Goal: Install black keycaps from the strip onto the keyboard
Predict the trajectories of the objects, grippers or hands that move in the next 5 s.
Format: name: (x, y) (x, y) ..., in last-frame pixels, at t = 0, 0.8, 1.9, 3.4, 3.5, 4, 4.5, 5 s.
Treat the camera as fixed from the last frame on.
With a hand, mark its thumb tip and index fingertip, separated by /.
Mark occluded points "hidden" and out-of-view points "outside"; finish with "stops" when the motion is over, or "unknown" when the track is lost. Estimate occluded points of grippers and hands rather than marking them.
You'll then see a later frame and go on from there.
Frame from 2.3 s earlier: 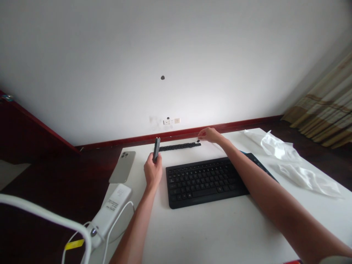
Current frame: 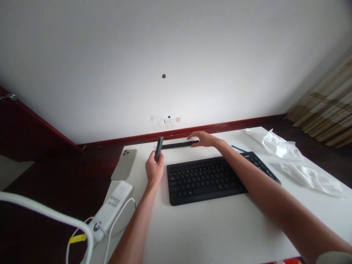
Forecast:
right hand: (192, 146)/(187, 140) (193, 138)/(191, 140) stops

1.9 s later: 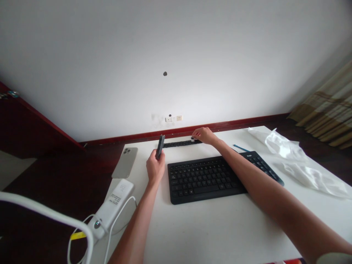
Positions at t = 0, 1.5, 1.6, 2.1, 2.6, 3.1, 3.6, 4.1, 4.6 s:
right hand: (194, 136)/(193, 137) (194, 135)/(193, 137) (194, 136)/(193, 137) (193, 137)/(192, 139) (194, 137)/(193, 139) (193, 138)/(193, 139) (193, 138)/(193, 140) (197, 146)/(190, 136) (195, 145)/(191, 140)

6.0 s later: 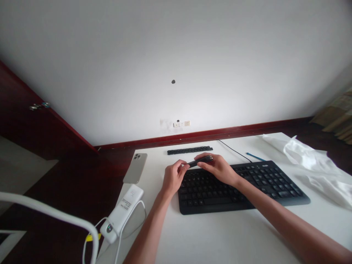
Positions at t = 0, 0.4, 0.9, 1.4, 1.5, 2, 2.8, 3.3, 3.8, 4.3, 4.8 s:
dark keycap puller tool: (199, 161) (205, 166) (219, 158) (225, 162) (224, 163) (212, 165) (210, 162) (213, 158) (212, 159) stops
left hand: (188, 165)/(188, 167) (193, 171)/(191, 174) (167, 164)/(173, 172) (169, 168)/(175, 177) (169, 167)/(175, 176) (172, 163)/(176, 172) (178, 164)/(180, 165) (179, 165)/(181, 168) (177, 175)/(180, 176) (180, 175)/(182, 180) (179, 178)/(183, 180)
right hand: (198, 163)/(195, 160) (206, 165)/(201, 164) (215, 157)/(215, 158) (219, 162)/(218, 161) (218, 163)/(217, 161) (208, 167)/(204, 162) (206, 164)/(203, 159) (208, 159)/(206, 157) (207, 160)/(205, 158) stops

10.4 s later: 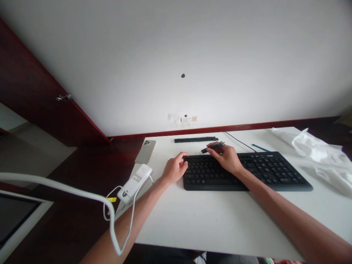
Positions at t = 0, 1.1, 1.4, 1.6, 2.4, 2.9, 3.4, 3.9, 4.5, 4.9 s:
dark keycap puller tool: (213, 147) (214, 146) (214, 146) (213, 146) (212, 146) (206, 147) (204, 149) (204, 150) (201, 152) (195, 153)
right hand: (208, 149)/(208, 148) (209, 147)/(209, 146) (208, 148)/(208, 147) (208, 148)/(208, 147) (208, 148)/(207, 147) (202, 148)/(201, 149) (198, 152)/(198, 154) (197, 152)/(199, 155) (194, 156)/(196, 157) (190, 163)/(190, 159)

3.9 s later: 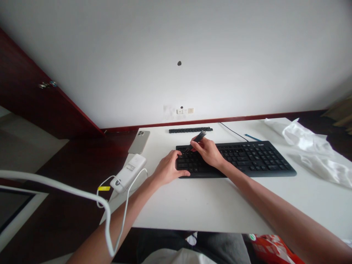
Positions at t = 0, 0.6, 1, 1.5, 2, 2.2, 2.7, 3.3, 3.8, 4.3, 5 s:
dark keycap puller tool: (197, 139) (195, 141) (188, 142) (182, 144) (181, 138) (183, 141) (188, 142) (185, 139) (183, 137) (186, 134) (222, 127)
black keycap: (181, 157) (181, 157) (181, 157) (181, 157) (181, 157) (181, 157) (181, 157) (181, 157) (181, 156) (181, 154) (172, 139)
left hand: (190, 174)/(182, 156) (184, 164)/(183, 155) (180, 158)/(182, 155) (180, 155)/(180, 156) (179, 155)/(182, 155) (180, 156)/(181, 155) (180, 157)/(181, 155) (181, 157)/(181, 155) (181, 158)/(180, 156) (180, 155)/(181, 153) (172, 140)/(171, 139)
right hand: (191, 142)/(192, 144) (188, 145)/(189, 147) (183, 152)/(183, 149) (181, 157)/(179, 154) (180, 149)/(181, 147) (182, 155)/(181, 152) (186, 157)/(183, 153) (181, 153)/(181, 149) (179, 152)/(180, 149) (181, 147)/(182, 144) (211, 132)/(210, 133)

